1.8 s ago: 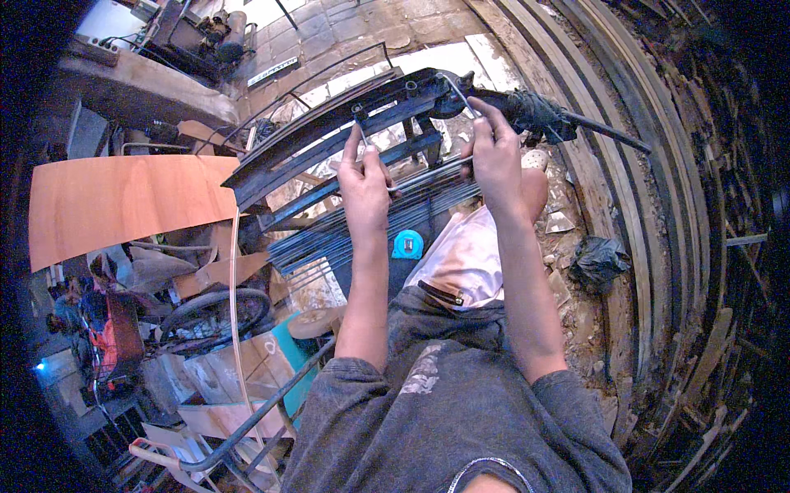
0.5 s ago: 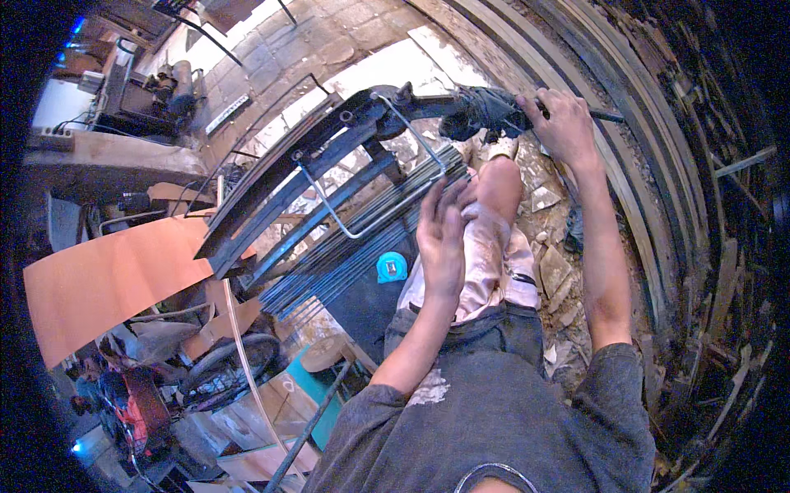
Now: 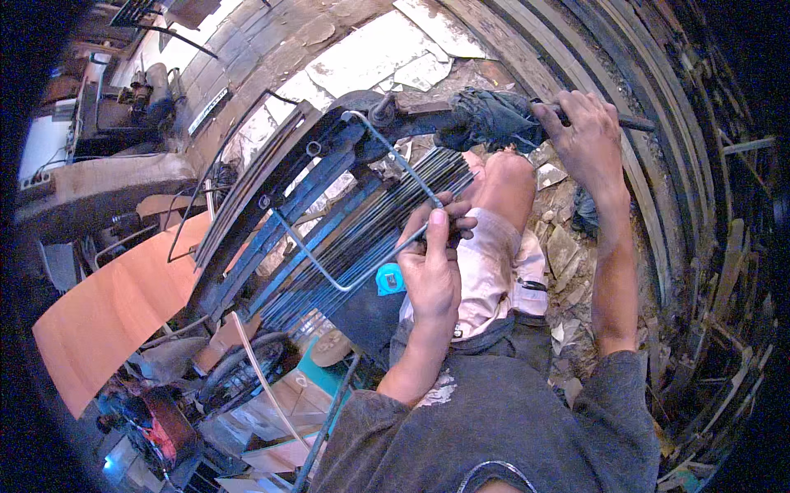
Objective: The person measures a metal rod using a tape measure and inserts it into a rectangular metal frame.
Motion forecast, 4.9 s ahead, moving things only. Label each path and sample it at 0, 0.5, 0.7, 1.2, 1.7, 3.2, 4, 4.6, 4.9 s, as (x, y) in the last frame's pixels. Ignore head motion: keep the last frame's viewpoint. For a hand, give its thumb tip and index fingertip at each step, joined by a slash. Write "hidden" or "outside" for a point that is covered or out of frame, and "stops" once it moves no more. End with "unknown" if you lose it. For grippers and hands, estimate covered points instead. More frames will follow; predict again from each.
rectangular bent metal rod frame: (358, 207) (358, 206) (358, 207) (357, 206) (358, 207) (358, 203) (356, 203) (356, 206) (289, 208)
left hand: (433, 212)/(445, 196) (427, 218)/(440, 201) (425, 218)/(439, 201) (426, 218)/(439, 201) (430, 214)/(443, 199) (434, 206)/(450, 189) (416, 202)/(445, 188) (303, 261)/(316, 238) (230, 292)/(247, 252)
right hand: (535, 111)/(557, 106) (538, 119)/(562, 115) (538, 121)/(562, 118) (540, 111)/(561, 110) (544, 100)/(566, 106) (557, 100)/(574, 112) (543, 130)/(556, 117) (407, 161)/(395, 162) (337, 139)/(320, 147)

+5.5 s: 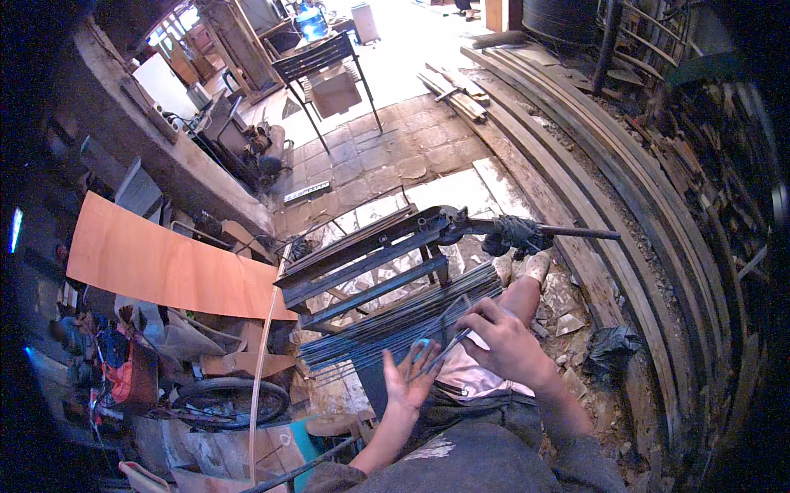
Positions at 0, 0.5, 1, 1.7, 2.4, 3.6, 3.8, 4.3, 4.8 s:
rectangular bent metal rod frame: (447, 339) (461, 342) (376, 371) (357, 378) (453, 358) (382, 296) (374, 278) (361, 255) (362, 218)
turquoise tape measure: (422, 349) (422, 349) (422, 349) (422, 352) (526, 333) (566, 400) (562, 411) (537, 416) (514, 414)
left hand: (383, 349)/(423, 343) (446, 359)/(453, 347) (383, 383)/(381, 383) (351, 390)/(343, 387) (435, 370)/(437, 371) (397, 302)/(384, 269) (380, 289)/(372, 265) (334, 251)/(336, 256) (292, 214)/(303, 229)
right hand: (469, 340)/(466, 325) (466, 341)/(471, 321) (437, 362)/(442, 342) (425, 352)/(417, 335) (521, 333)/(528, 315) (559, 421)/(548, 406) (558, 436)/(541, 422) (535, 421)/(535, 399) (509, 421)/(509, 395)

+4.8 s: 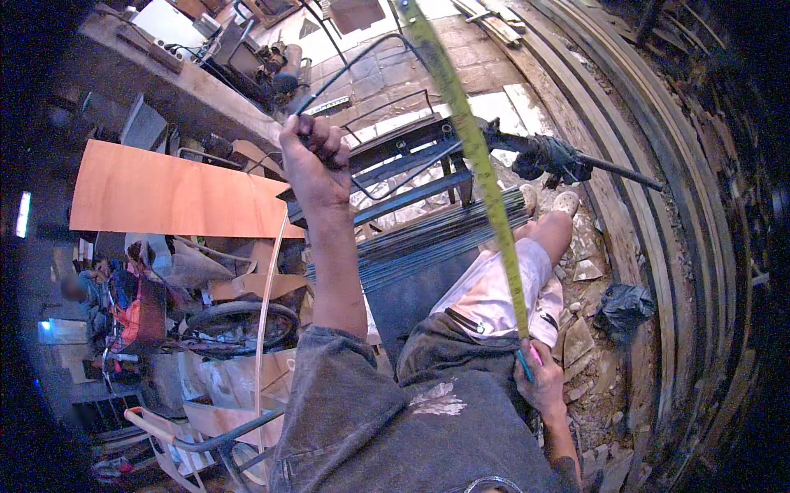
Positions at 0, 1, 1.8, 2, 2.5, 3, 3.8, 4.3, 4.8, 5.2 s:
rectangular bent metal rod frame: (377, 117) (451, 236) (466, 323) (472, 323) (494, 261) (502, 258) (502, 258) (502, 260) stops
turquoise tape measure: (527, 362) (538, 356) (539, 360) (533, 374) (542, 433) (536, 450) (538, 430) (537, 336) (533, 344) (531, 341)
left hand: (293, 113)/(306, 129) (400, 259)/(418, 252) (453, 271)/(447, 288) (458, 266)/(455, 285) (471, 217)/(472, 237) (469, 218)/(470, 234) (469, 220)/(470, 238) (475, 218)/(475, 233) stops
right hand: (519, 368)/(525, 339) (529, 355)/(543, 329) (530, 360)/(547, 332) (526, 376)/(538, 347) (533, 442)/(543, 408) (530, 462)/(538, 428) (528, 444)/(539, 407) (533, 347)/(541, 310) (529, 353)/(538, 318) (527, 351)/(537, 316)

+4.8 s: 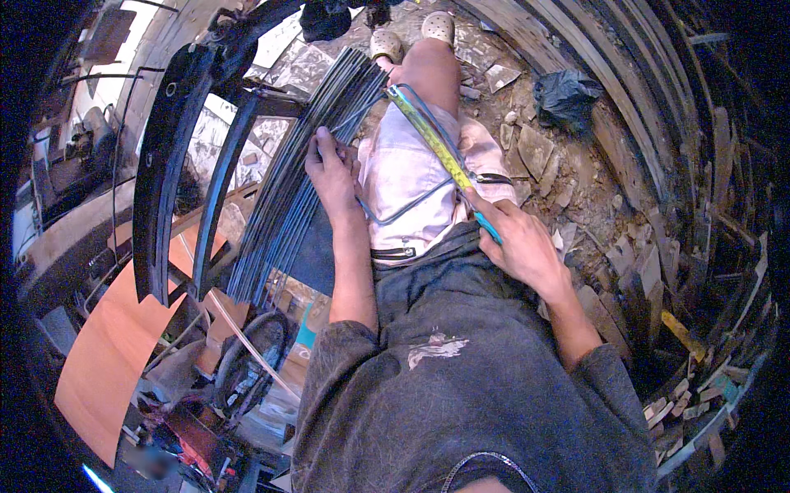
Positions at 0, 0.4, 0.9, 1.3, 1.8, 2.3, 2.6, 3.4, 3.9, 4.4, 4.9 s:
left hand: (318, 128)/(332, 145) (315, 131)/(332, 148) (314, 131)/(332, 147) (314, 132)/(331, 148) (313, 133)/(330, 148) (312, 134)/(329, 150) (313, 134)/(330, 148) (312, 134)/(329, 150) (313, 134)/(328, 151) (313, 135)/(329, 153) (305, 145)/(326, 157)

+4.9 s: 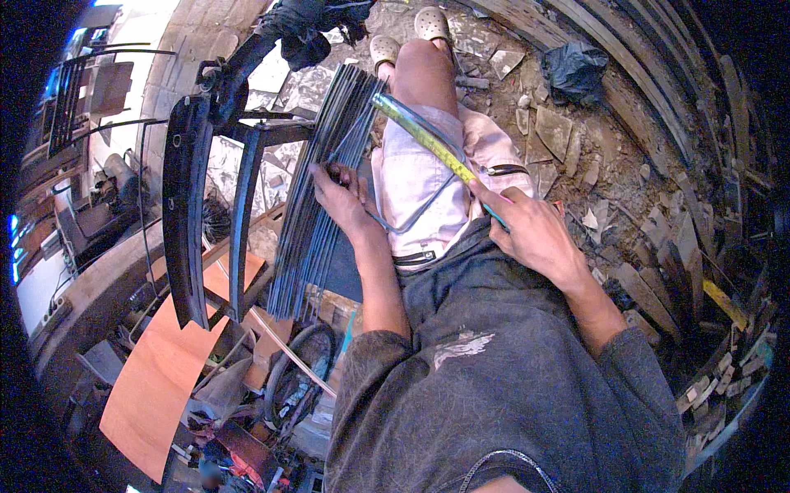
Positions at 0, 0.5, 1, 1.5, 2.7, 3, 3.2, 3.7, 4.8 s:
rectangular bent metal rod frame: (393, 163) (414, 201) (402, 168) (401, 165) (401, 165) (401, 165) (400, 165) (400, 164) (419, 180)
turquoise tape measure: (497, 216) (509, 244) (505, 243) (497, 238) (495, 235) (494, 235) (493, 234) (494, 237) (470, 260)
left hand: (316, 165)/(338, 173) (374, 230)/(379, 221) (355, 183)/(367, 187) (352, 187)/(364, 189) (351, 187)/(364, 188) (350, 188)/(363, 188) (350, 187)/(363, 188) (350, 188)/(362, 187) (368, 174)/(377, 171)
right hand: (502, 224)/(482, 181) (507, 254)/(493, 205) (506, 251)/(491, 204) (499, 251)/(484, 202) (494, 248)/(484, 203) (495, 248)/(483, 202) (496, 250)/(482, 202) (495, 250)/(483, 203) (465, 264)/(471, 228)

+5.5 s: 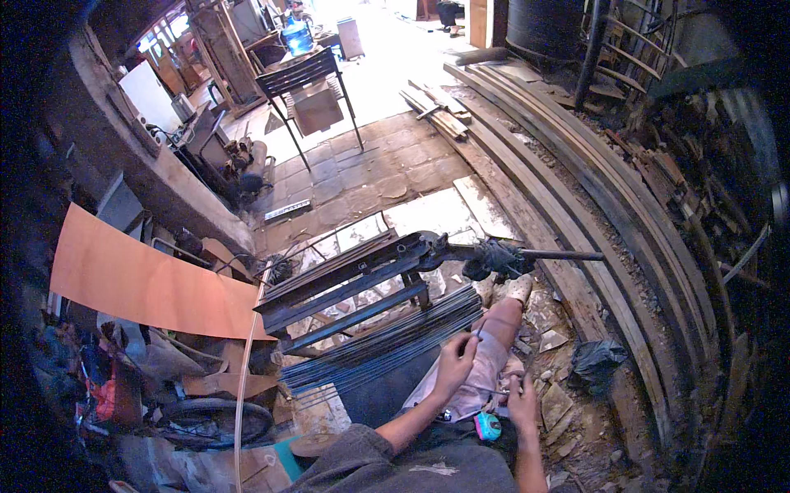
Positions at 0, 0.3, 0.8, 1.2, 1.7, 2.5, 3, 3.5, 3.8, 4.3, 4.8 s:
rectangular bent metal rod frame: (491, 364) (555, 363) (537, 369) (520, 361) hidden hidden hidden hidden hidden hidden hidden
turquoise tape measure: (488, 426) (488, 426) (488, 426) (488, 426) (488, 426) (488, 426) (488, 426) (472, 386) (377, 370) (384, 379) (384, 379)
straight metal rod: hidden hidden hidden hidden hidden hidden (390, 341) (401, 345) (394, 323) (407, 307) (516, 211)
left hand: (477, 341)/(478, 340) (514, 353)/(510, 336) (473, 355)/(483, 353) (475, 357)/(483, 356) (480, 360)/(487, 359) (372, 343)/(367, 335) (376, 352)/(374, 344) (367, 370)/(365, 363) (354, 350)/(350, 341) (403, 319)/(400, 311) (549, 201)/(549, 190)
right hand: (514, 377)/(518, 370) (566, 396)/(557, 397) (557, 370)/(548, 368) (523, 374)/(519, 378) (513, 408)/(515, 410) (525, 382)/(527, 374) (501, 426)/(515, 401) (456, 406)/(477, 370) (381, 381)/(374, 365) (476, 315)/(483, 297) (566, 264)/(570, 255)

